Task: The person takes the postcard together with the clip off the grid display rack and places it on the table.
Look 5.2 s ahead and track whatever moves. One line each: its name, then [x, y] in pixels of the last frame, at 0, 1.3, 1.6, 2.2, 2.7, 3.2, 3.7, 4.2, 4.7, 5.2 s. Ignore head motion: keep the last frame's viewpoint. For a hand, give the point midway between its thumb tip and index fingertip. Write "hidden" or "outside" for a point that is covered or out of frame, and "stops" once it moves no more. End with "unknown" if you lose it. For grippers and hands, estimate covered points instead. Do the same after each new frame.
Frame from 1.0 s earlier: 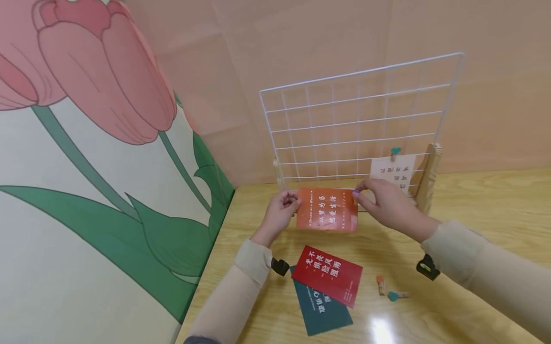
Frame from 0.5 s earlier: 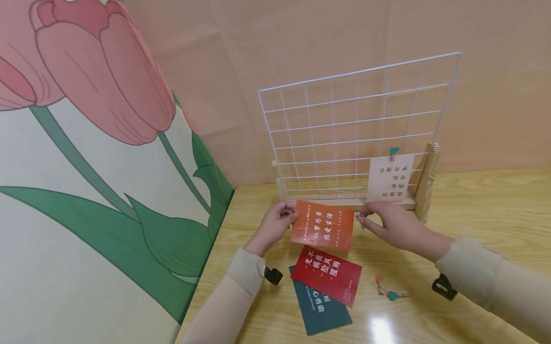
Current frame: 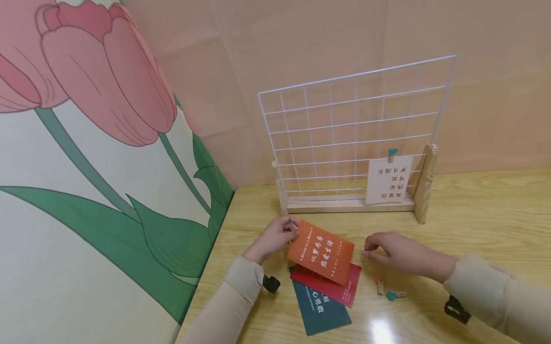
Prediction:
orange postcard: [321, 251] [320, 273] [320, 274] [328, 277] stops
purple heart clip: [367, 253] hidden hidden [379, 278] stops
left hand: [310, 229] [311, 248] [312, 247] [323, 215] [341, 201] [360, 192] [379, 192] [389, 192] [396, 188] [395, 185]
right hand: [374, 258] [381, 276] [382, 276] [376, 238] [383, 216] [393, 193] [398, 178] [398, 167] [397, 161] [397, 154]

